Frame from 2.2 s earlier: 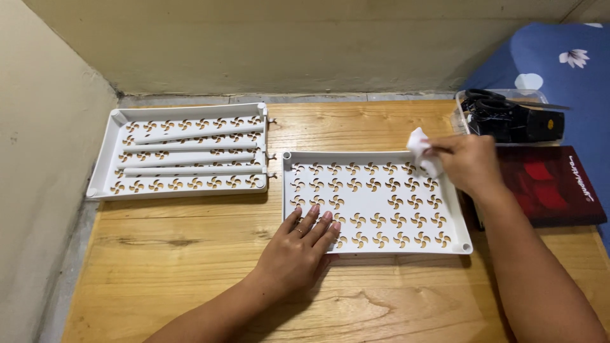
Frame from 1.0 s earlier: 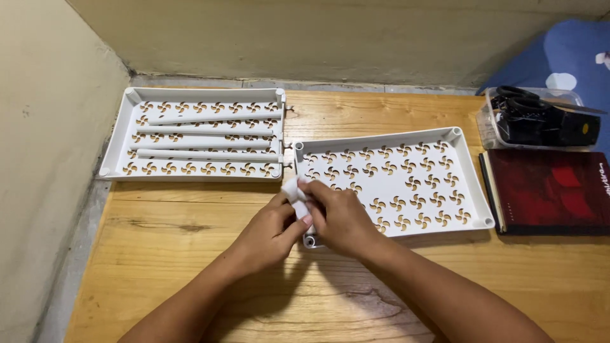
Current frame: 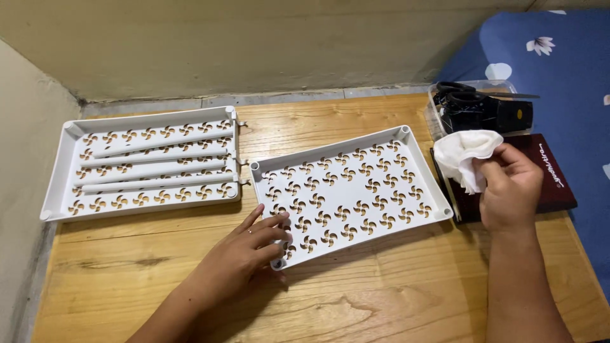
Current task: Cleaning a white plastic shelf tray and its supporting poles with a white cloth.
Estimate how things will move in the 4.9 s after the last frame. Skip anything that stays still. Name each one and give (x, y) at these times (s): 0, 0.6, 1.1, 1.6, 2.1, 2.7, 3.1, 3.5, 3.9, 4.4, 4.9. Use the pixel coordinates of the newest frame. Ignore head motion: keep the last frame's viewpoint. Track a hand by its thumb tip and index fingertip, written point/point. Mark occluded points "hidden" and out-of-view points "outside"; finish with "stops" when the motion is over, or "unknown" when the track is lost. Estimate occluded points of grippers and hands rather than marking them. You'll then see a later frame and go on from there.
white perforated plastic shelf tray: (345, 197) (367, 177) (340, 160) (352, 157) (354, 162) (355, 163) (351, 161) (349, 160) (343, 158) (349, 147) (352, 180)
white cloth: (464, 155) (524, 148) (449, 136) (278, 136) (331, 138) (348, 139) (276, 139) (393, 135) (468, 123) (463, 137) (445, 153)
left hand: (278, 267)/(284, 251) (246, 207)/(261, 205) (221, 130)/(249, 140) (209, 137)/(248, 150) (216, 138)/(254, 152) (214, 142)/(249, 157) (209, 142)/(246, 162) (213, 138)/(242, 162) (211, 146)/(242, 160) (250, 156)/(255, 132) (266, 155)/(253, 174)
right hand: (480, 161)/(477, 146) (535, 161)/(538, 140) (463, 147)/(462, 125) (282, 153)/(264, 134) (328, 155)/(319, 138) (337, 157)/(332, 139) (286, 159)/(264, 136) (386, 155)/(385, 131) (466, 145)/(476, 120) (443, 149)/(451, 133) (443, 152)/(447, 144)

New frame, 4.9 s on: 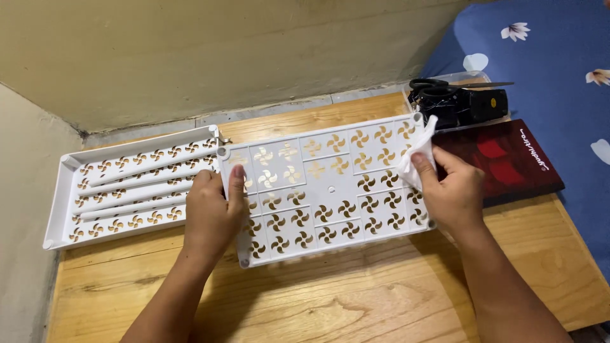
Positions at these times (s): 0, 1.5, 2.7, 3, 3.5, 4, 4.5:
white perforated plastic shelf tray: (329, 189) (334, 213) stops
white cloth: (417, 154) (427, 160) (368, 177) (407, 174) (414, 162) (422, 171) (356, 221)
left hand: (242, 172)/(234, 191) (267, 219)/(255, 198) stops
right hand: (415, 154)/(420, 145) (426, 156)/(431, 154) (380, 189)/(367, 162) (430, 157)/(408, 152) (415, 171)/(415, 141) (423, 171)/(425, 150) (370, 234)/(345, 209)

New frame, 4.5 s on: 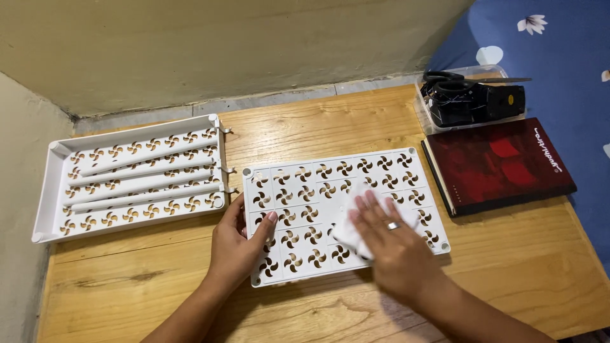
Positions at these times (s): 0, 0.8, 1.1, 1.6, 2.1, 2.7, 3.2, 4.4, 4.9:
white cloth: (367, 221) (402, 215) (380, 228) (413, 215) (356, 241) (351, 230) (405, 191) (364, 185) (370, 182)
right hand: (381, 235)/(356, 208) (405, 230)/(393, 209) (394, 249)/(375, 214) (439, 239)/(413, 203) (349, 269)/(341, 235) (362, 249)/(340, 221) (408, 214)/(398, 184) (372, 200)/(351, 184) (380, 200)/(357, 175)

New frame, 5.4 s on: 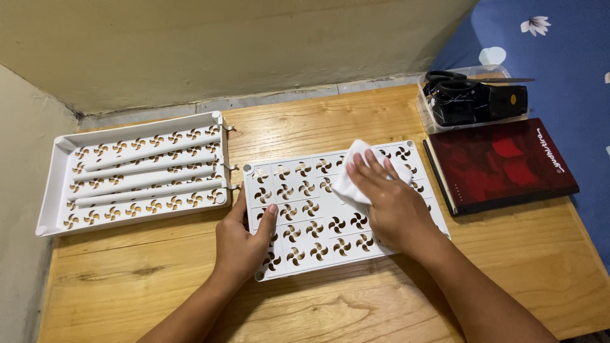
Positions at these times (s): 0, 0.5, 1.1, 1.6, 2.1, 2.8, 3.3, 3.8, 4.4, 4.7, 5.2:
white cloth: (365, 174) (369, 204) (346, 248) (286, 215) (281, 205) (266, 187) (271, 203) (327, 173) (341, 176) (334, 178) (291, 247)
left hand: (275, 207)/(252, 182) (275, 209)/(253, 181) (274, 208)/(248, 179) (242, 203)/(249, 179) (241, 203)/(248, 179) (245, 202)/(261, 215) (242, 200)/(250, 180) (243, 198)/(255, 182) (248, 198)/(257, 185) stops
right hand: (366, 190)/(349, 166) (387, 221)/(354, 192) (350, 280)/(325, 238) (307, 229)/(265, 211) (276, 234)/(253, 198) (281, 209)/(246, 179) (277, 233)/(246, 196) (334, 195)/(315, 160) (345, 187)/(324, 163) (322, 202)/(316, 173) (310, 265)/(269, 237)

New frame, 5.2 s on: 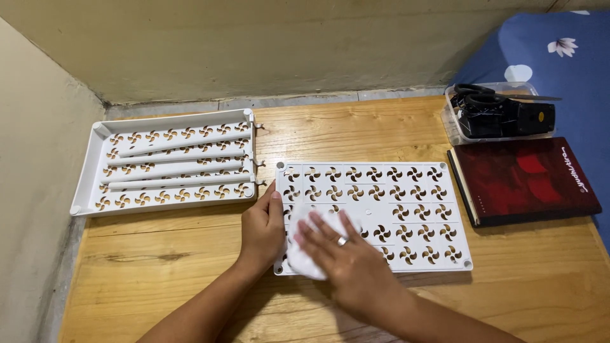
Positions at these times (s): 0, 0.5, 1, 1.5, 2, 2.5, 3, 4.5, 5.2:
white cloth: (317, 242) (312, 249) (358, 232) (353, 253) (439, 228) (380, 248) (431, 230) (402, 233) (380, 240)
right hand: (335, 261)/(297, 231) (303, 280)/(294, 238) (348, 266)/(343, 221) (327, 291)/(335, 240) (447, 251)/(429, 211) (391, 269)/(365, 238) (436, 255)/(415, 214) (418, 255)/(388, 218) (392, 259)/(367, 227)

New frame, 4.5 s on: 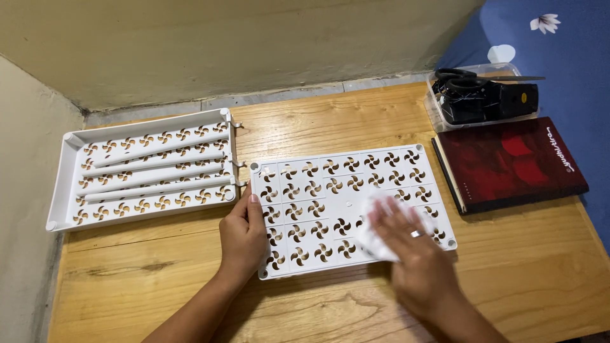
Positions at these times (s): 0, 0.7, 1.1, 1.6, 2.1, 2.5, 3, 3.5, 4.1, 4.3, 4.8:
white cloth: (389, 227) (367, 236) (427, 197) (379, 198) (418, 176) (374, 185) (414, 165) (383, 172) (354, 177) (357, 168) (376, 160)
left hand: (255, 197)/(256, 182) (257, 197)/(257, 184) (257, 196)/(257, 180) (258, 195)/(267, 193) (257, 195)/(269, 196) (260, 196)/(262, 182) (258, 195)/(263, 186) (258, 194)/(266, 188) (259, 197)/(258, 185) (257, 195)/(263, 183) (259, 196)/(259, 179)
right hand: (406, 249)/(374, 213) (380, 254)/(352, 223) (446, 226)/(424, 185) (386, 218)/(362, 187) (421, 197)/(409, 161) (387, 208)/(356, 175) (421, 189)/(402, 155) (384, 191)/(371, 165) (366, 193)/(339, 170) (359, 182)/(339, 162) (372, 178)/(365, 150)

